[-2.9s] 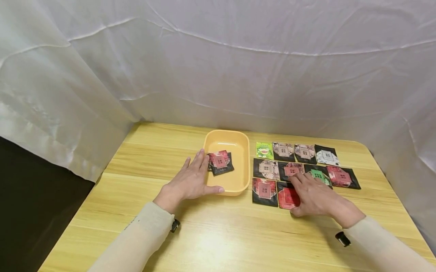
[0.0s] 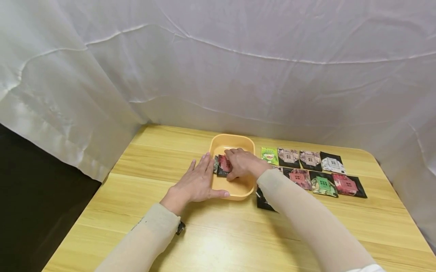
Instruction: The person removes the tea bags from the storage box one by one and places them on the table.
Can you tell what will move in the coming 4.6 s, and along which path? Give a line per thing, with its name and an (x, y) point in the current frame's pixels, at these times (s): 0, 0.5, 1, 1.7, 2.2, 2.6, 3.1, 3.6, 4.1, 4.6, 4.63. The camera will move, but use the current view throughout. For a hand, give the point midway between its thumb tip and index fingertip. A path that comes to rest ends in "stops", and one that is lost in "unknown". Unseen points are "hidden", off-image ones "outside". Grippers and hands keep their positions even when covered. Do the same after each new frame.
dark pink and black tea bag: (225, 165) (226, 164) (229, 161) (246, 162) (272, 170) (298, 183) (326, 201) (326, 206) (325, 207) (331, 209) (331, 209)
right hand: (227, 165) (228, 164) (232, 162) (248, 163) (272, 173) (299, 184) (321, 202) (321, 207) (320, 207) (297, 187) (295, 185)

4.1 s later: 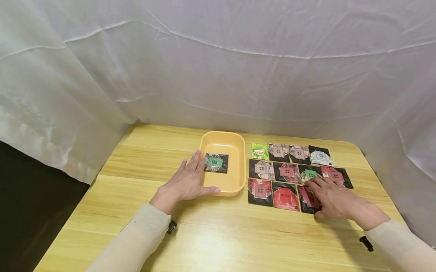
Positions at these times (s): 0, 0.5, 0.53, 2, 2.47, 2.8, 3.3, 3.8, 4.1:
green and black tea bag: (216, 162) (216, 162) (216, 162) (213, 162) (213, 162) (215, 163) (215, 165) (217, 162) (227, 158)
right hand: (309, 200) (287, 181) (284, 179) (215, 162) (216, 163) (219, 165) (219, 166) (222, 164) (231, 161)

